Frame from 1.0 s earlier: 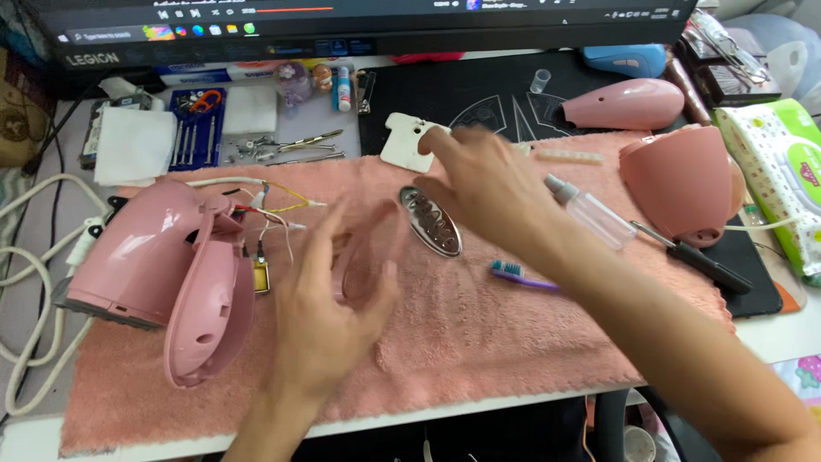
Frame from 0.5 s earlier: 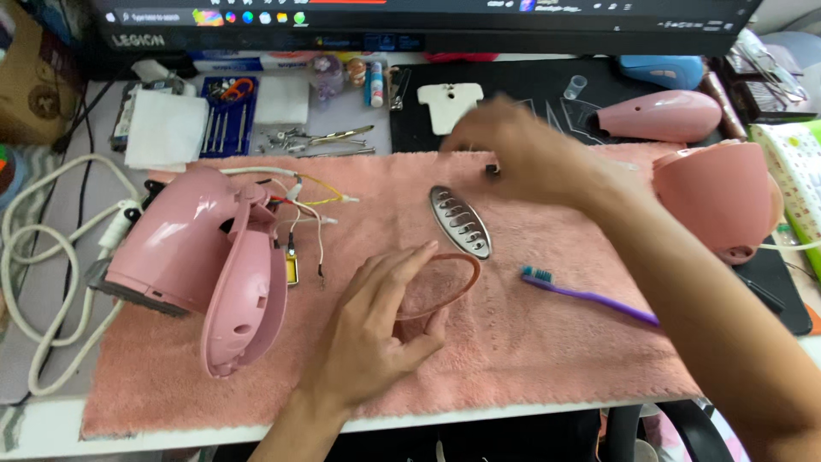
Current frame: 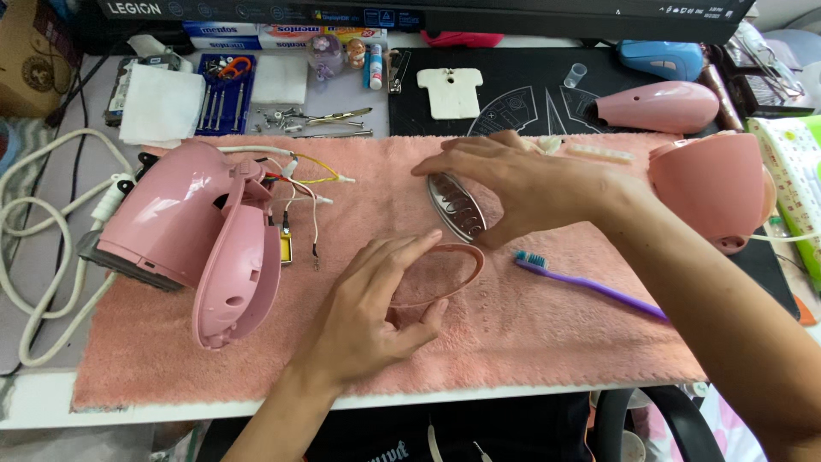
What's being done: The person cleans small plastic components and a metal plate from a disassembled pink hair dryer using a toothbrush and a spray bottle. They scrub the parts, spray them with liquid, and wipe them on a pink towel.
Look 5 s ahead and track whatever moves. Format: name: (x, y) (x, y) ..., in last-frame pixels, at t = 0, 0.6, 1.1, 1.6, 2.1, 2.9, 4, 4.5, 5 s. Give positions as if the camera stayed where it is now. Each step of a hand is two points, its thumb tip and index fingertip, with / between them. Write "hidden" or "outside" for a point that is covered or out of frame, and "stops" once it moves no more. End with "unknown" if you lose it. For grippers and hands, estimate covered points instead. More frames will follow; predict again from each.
pink oval plastic ring: (434, 276) (438, 285) (442, 284) (470, 267) (475, 280) (465, 284) (461, 248) (458, 245) (448, 252)
oval slotted metal plate: (457, 207) (460, 181) stops
small clear spray bottle: (617, 210) (617, 210) (617, 210) (627, 196) (546, 320) (545, 313) (544, 335) (498, 291) (468, 307)
left hand: (444, 299)/(437, 234) (450, 314)/(436, 232) (446, 316)/(436, 239) (469, 298)/(456, 221) (461, 306)/(488, 235) (461, 310)/(482, 229) (435, 260)/(436, 248) (424, 270)/(434, 241) (401, 280)/(430, 242)
right hand: (477, 254)/(419, 174) (477, 226)/(431, 132) (593, 180)/(601, 146) (616, 214)/(618, 166) (526, 331)/(508, 270) (517, 326)/(514, 263) (514, 347)/(503, 288) (476, 300)/(471, 252) (447, 318)/(440, 273)

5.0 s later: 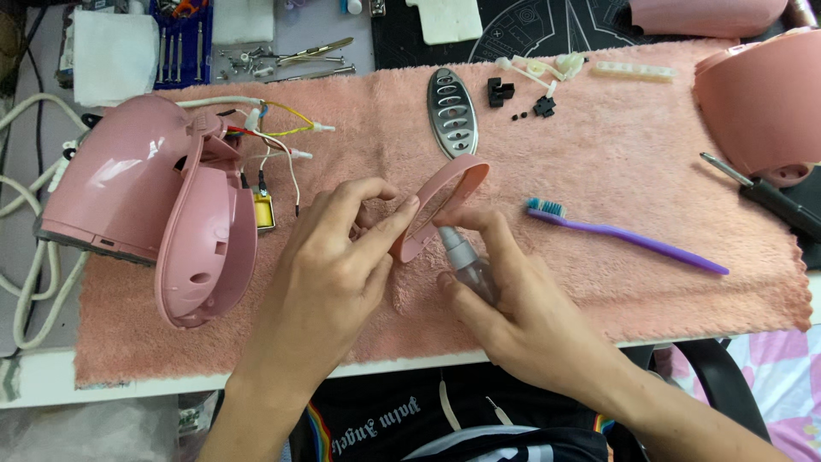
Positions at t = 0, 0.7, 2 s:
pink oval plastic ring: (441, 208) (445, 215) (457, 223)
small clear spray bottle: (471, 268) (534, 257) (624, 153)
left hand: (390, 243)/(419, 198) (380, 238)/(411, 167) (436, 268)/(439, 173)
right hand: (446, 283)/(436, 232) (500, 278)/(487, 212) (610, 162)/(615, 104)

